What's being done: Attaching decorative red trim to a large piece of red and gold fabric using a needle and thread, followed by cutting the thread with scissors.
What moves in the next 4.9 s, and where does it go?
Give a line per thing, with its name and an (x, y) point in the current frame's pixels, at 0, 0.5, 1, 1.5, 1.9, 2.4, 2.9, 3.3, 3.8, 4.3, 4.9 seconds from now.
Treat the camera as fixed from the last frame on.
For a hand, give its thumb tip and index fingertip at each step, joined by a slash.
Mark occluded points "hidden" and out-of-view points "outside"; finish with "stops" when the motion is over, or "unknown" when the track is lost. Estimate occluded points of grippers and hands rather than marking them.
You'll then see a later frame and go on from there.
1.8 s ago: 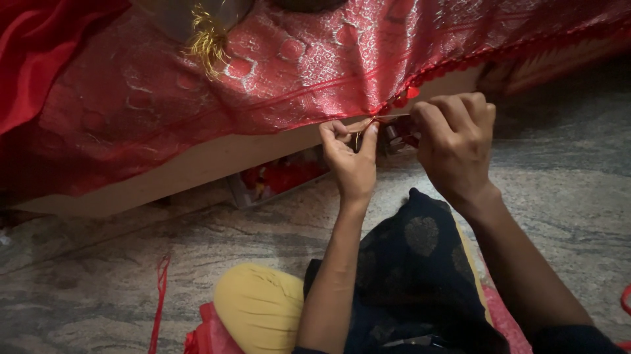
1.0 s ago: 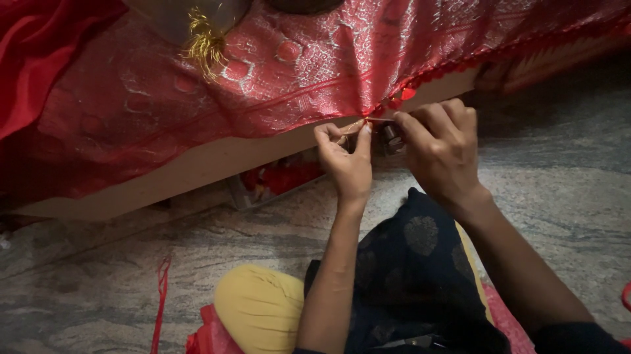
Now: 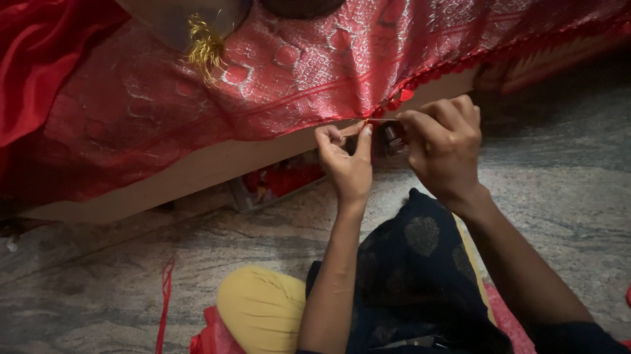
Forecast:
thin metal hook needle: (388, 120) (388, 121) (384, 121) (388, 121) (385, 123) (383, 122) (376, 127) (373, 127) (378, 126) (380, 121) (383, 131)
short gold thread: (345, 139) (352, 136) (362, 122) (360, 118) (362, 119) (362, 120) (362, 119) (361, 119) (364, 122) (365, 121) (356, 118)
right hand: (407, 122)/(403, 118) (403, 120)/(401, 119) (402, 121)/(398, 116) (409, 123)/(403, 117) (404, 126)/(402, 120) (402, 126)/(398, 120) (386, 133)/(385, 127) (381, 136)/(380, 125) (392, 131)/(384, 127) (395, 122)/(390, 112) (403, 134)/(397, 128)

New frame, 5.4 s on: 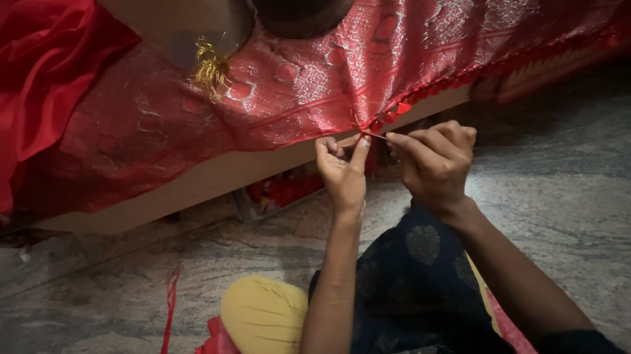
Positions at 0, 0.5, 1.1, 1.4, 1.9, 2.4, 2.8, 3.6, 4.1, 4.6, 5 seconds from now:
short gold thread: (359, 127) (362, 132) (363, 133) (390, 153) (370, 130) stops
left hand: (364, 139)/(339, 144) (364, 139)/(339, 145) (369, 136)/(343, 143) (374, 136)/(347, 141) (371, 136)/(345, 146) (368, 135)/(351, 149) (369, 136)/(354, 150) (371, 136)/(358, 150) (371, 135)/(356, 148) (371, 136)/(355, 148) (366, 135)/(348, 150)
right hand: (394, 141)/(391, 135) (384, 132)/(382, 123) (388, 130)/(385, 124) (397, 130)/(389, 133) (406, 148)/(409, 141) (398, 150)/(402, 142) (397, 147)/(399, 140) (398, 146)/(400, 142) (398, 150)/(400, 144) (393, 147)/(395, 142) (394, 144)/(397, 138)

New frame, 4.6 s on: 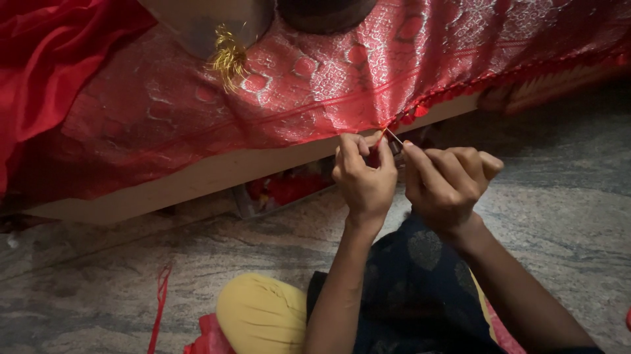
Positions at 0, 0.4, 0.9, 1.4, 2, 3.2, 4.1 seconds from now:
left hand: (382, 137)/(367, 149) (378, 136)/(359, 151) (379, 137)/(357, 150) (378, 137)/(358, 152) (379, 137)/(359, 151) (379, 141)/(355, 151) (378, 143)/(353, 148)
right hand: (406, 150)/(408, 145) (406, 147)/(410, 141) (405, 156)/(414, 154) (399, 156)/(410, 155) (397, 155)/(406, 151) (411, 235)/(404, 225) (402, 136)/(403, 128)

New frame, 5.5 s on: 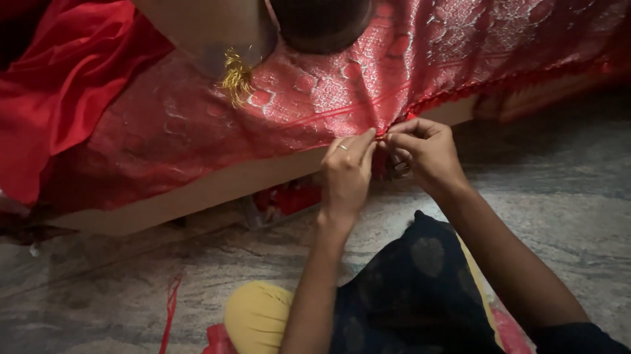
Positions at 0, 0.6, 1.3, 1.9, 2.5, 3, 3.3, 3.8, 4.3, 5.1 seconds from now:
red and gold patterned fabric: (330, 95) (330, 95) (330, 95) (330, 95) (330, 95) (330, 95) (330, 95) (330, 95) (330, 95) (348, 101)
left hand: (375, 142)/(375, 127) (367, 143)/(365, 143) (384, 141)/(380, 136) (379, 141)/(374, 135) (369, 141)/(367, 136) (370, 141)/(366, 136) (372, 141)/(369, 137) (372, 143)/(371, 139) (362, 138)/(365, 142) (359, 154)/(345, 167)
right hand: (392, 135)/(393, 133) (403, 136)/(402, 137) (394, 140)/(390, 127) (391, 138)/(391, 130) (391, 143)/(391, 131) (378, 136)/(380, 131) (386, 140)/(385, 130) (388, 147)/(383, 147) (403, 131)/(402, 128) (423, 129)/(422, 129)

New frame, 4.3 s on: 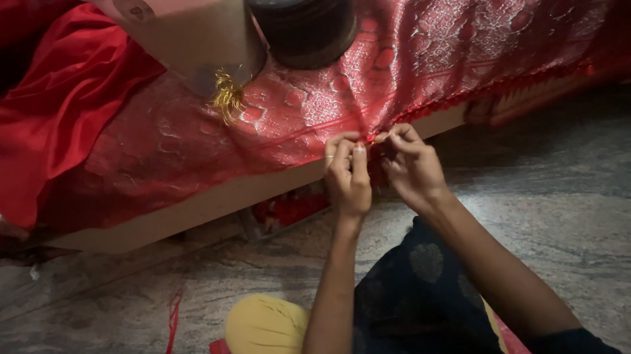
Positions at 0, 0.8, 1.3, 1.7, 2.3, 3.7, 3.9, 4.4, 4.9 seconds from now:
large metal scissors: hidden hidden hidden hidden hidden (459, 203) (454, 192) stops
short gold thread: (372, 144) (383, 148) (389, 152) (383, 153) (378, 154) (365, 145) stops
red and gold patterned fabric: (319, 108) (338, 109) (334, 105) (329, 105) (321, 105) (325, 92) stops
left hand: (356, 144)/(359, 148) (353, 161)/(340, 174) (385, 153)/(376, 139) (367, 157)/(366, 151) (375, 159)/(376, 157) (358, 156)/(364, 156) (356, 156)/(362, 154) (358, 157)/(362, 157) (358, 159)/(360, 161)
right hand: (396, 136)/(395, 133) (415, 134)/(415, 134) (403, 151)/(403, 150) (405, 153)/(404, 151) (388, 167)/(388, 160) (492, 244)/(495, 247) (499, 224)/(500, 228) (501, 218)/(506, 222) (495, 221)/(499, 226)

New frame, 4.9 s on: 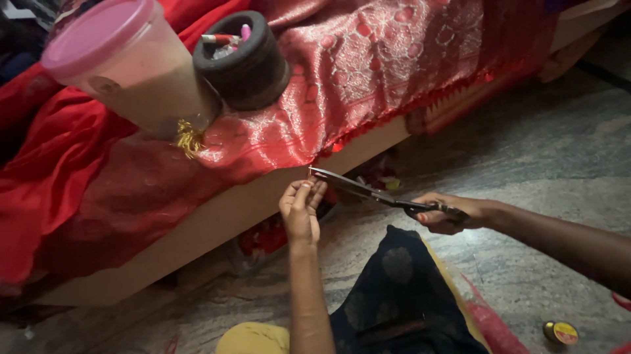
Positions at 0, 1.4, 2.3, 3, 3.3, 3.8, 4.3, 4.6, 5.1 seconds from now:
large metal scissors: (385, 198) (396, 175) (399, 154) (387, 146) (377, 147) (377, 151) (378, 153) (385, 171) hidden
red thread bundle: hidden (327, 191) (323, 191) (326, 195) (327, 196) (329, 197) (331, 198) (327, 201) (317, 208)
left hand: (305, 183)/(308, 184) (317, 177)/(327, 174) (312, 170)/(320, 171) (315, 177)/(325, 172) (316, 178)/(325, 185) (319, 182)/(329, 180) (318, 181)/(327, 179) (311, 185)/(319, 181) (303, 193)/(313, 190)
right hand: (422, 217)/(430, 221) (434, 198)/(448, 192) (437, 180)/(432, 157) (429, 166)/(426, 146) (417, 163)/(420, 143) (415, 163)/(404, 145) (416, 172)/(414, 154) (425, 187)/(431, 179) (425, 331)/(423, 318)

